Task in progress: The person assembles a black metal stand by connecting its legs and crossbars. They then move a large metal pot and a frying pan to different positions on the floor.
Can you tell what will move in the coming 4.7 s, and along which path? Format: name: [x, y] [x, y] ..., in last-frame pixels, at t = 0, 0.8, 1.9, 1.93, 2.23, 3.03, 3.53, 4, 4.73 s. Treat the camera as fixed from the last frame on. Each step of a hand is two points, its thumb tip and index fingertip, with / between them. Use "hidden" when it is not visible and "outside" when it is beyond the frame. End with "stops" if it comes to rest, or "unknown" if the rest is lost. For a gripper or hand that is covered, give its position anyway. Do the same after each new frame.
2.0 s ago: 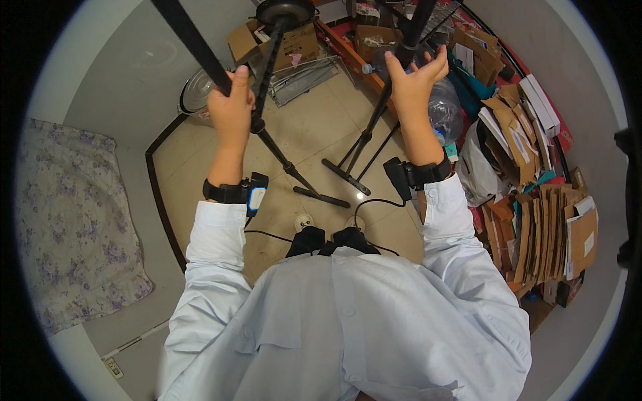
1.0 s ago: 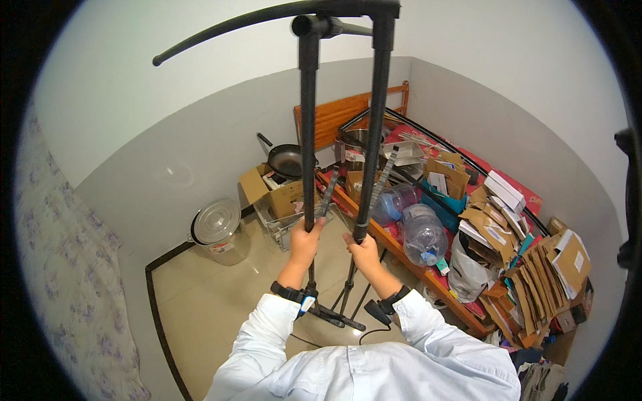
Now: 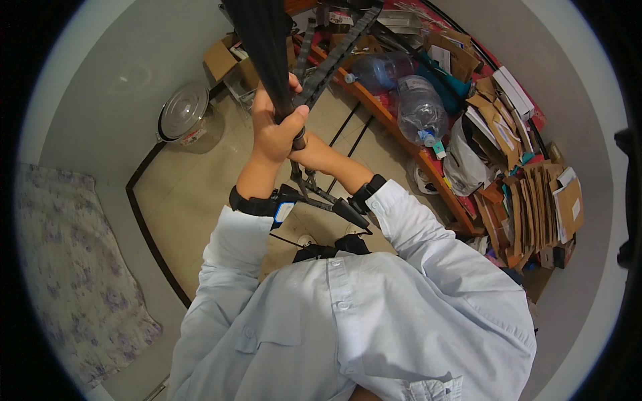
black metal stand: [286, 100] [300, 120] [355, 120] [357, 118] [359, 119] [363, 117] [364, 114] [339, 104] [449, 182]
left hand: [305, 108]/[292, 77] [323, 120]/[301, 96] [374, 144]/[355, 111] [376, 142]/[356, 110] [381, 145]/[362, 115] [380, 146]/[362, 114] [384, 138]/[365, 105] [377, 125]/[368, 105] [488, 231]/[478, 188]
right hand: [279, 151]/[282, 146] [293, 169]/[292, 163] [315, 162]/[314, 156] [316, 161]/[315, 155] [318, 162]/[317, 157] [319, 160]/[319, 154] [321, 157]/[321, 155] [321, 163]/[323, 157] [382, 223]/[388, 216]

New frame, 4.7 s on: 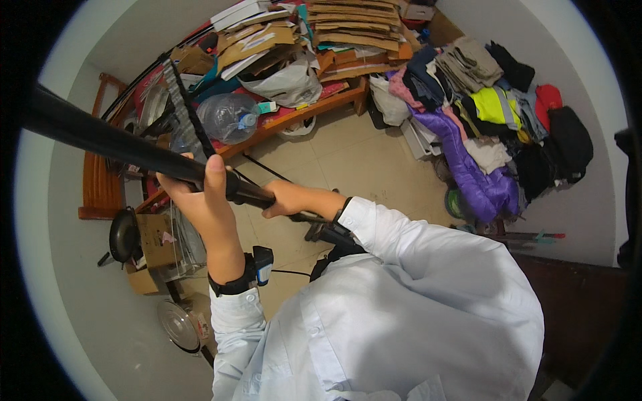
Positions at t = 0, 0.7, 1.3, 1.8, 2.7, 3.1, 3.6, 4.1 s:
black metal stand: [196, 172] [451, 90] [535, 142] [522, 116] [530, 127] [533, 125] [544, 139] [544, 139]
left hand: [213, 155]/[187, 154] [514, 99]/[495, 81] [571, 151]/[560, 131] [545, 112]/[539, 104] [541, 146]/[537, 119] [526, 122]/[519, 89] [457, 69]/[443, 38] [236, 125]/[227, 118]
right hand: [266, 217]/[265, 206] [441, 156]/[433, 142] [498, 172]/[499, 165] [492, 143]/[507, 138] [504, 153]/[518, 142] [520, 130]/[542, 132] [495, 98]/[520, 96] [305, 93]/[301, 87]

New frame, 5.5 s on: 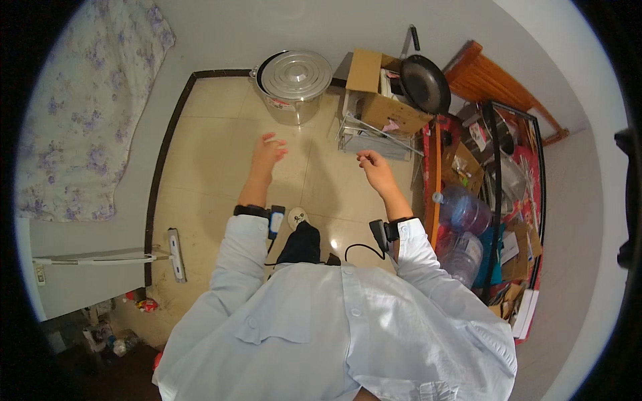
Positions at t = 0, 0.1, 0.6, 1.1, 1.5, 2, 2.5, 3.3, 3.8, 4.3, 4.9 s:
round steel pot lid: [296, 75] [296, 75] [296, 75] [296, 75] [297, 80] [297, 82] [318, 73] [294, 80] [290, 82] stops
left hand: [277, 139]/[273, 133] [259, 120]/[256, 117] [253, 96]/[247, 97] [274, 80]/[268, 85] [272, 87]/[260, 90] [269, 86]/[258, 88] [292, 62]/[282, 61] [259, 78]/[251, 82] [253, 90]/[249, 94] [252, 93]/[252, 96] [258, 90]/[252, 95]
right hand: [360, 156]/[357, 153] [349, 138]/[347, 135] [319, 93]/[317, 91] [306, 80]/[311, 77] [321, 87]/[336, 84] [333, 90]/[337, 94] [351, 97]/[346, 102] [336, 96]/[330, 97] [329, 91]/[324, 92] [327, 89]/[322, 90] [321, 89]/[328, 92]

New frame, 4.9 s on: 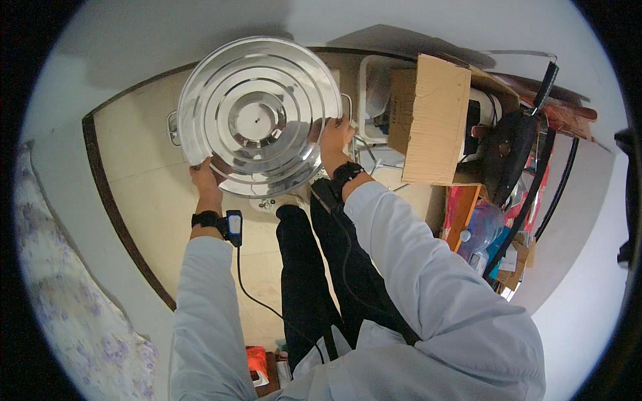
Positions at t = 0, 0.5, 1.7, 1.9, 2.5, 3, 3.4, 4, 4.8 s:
large steel pot: [258, 120] [258, 120] [259, 122] [255, 126] [241, 137] [182, 172] [116, 146] [110, 121] [126, 255]
round steel pot lid: [259, 118] [258, 114] [254, 123] [244, 128] [214, 160] [123, 257] [42, 217] [42, 168] [75, 324]
left hand: [211, 158]/[203, 161] [207, 162]/[198, 160] [201, 161]/[205, 158] [197, 163]/[204, 162] [191, 182]/[196, 173] [168, 226]/[171, 212] [141, 210]/[145, 198] [145, 188]/[149, 185] [142, 186]/[138, 188]
right hand: [330, 119]/[343, 116] [330, 116]/[339, 108] [347, 102]/[339, 105] [349, 100]/[340, 105] [343, 95]/[339, 102] [308, 73]/[309, 70] [238, 17]/[247, 17] [219, 3]/[219, 7] [215, 8]/[224, 8]

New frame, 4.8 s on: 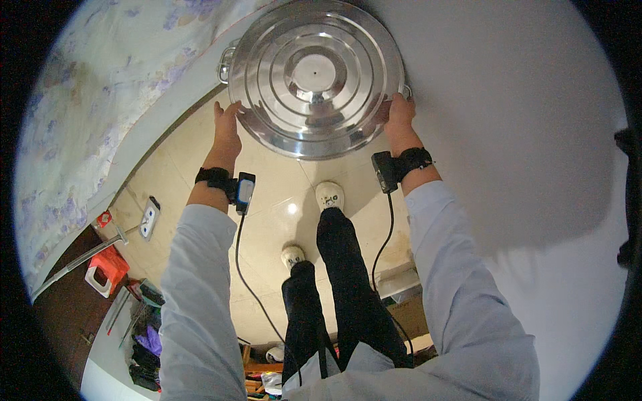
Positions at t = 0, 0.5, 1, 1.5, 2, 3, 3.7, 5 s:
black frying pan: [424, 291] [424, 291] [424, 291] [424, 291] [424, 291] [408, 319] [405, 336] [301, 219]
white electric cooker: [423, 275] [423, 275] [423, 275] [423, 275] [423, 275] [430, 352] [430, 349] hidden
left hand: [240, 113]/[225, 102] [246, 188]/[241, 174] [263, 269]/[271, 251] [399, 385]/[402, 377] [435, 364]/[434, 359] [436, 358]/[429, 357] [423, 369]/[415, 364] [141, 327]/[143, 318]
right hand: [396, 96]/[395, 97] [417, 194]/[417, 187] [411, 319]/[412, 314] [392, 384]/[393, 378] [390, 380]/[390, 376] [427, 362]/[422, 358] [432, 367]/[425, 359] [439, 335]/[412, 320]

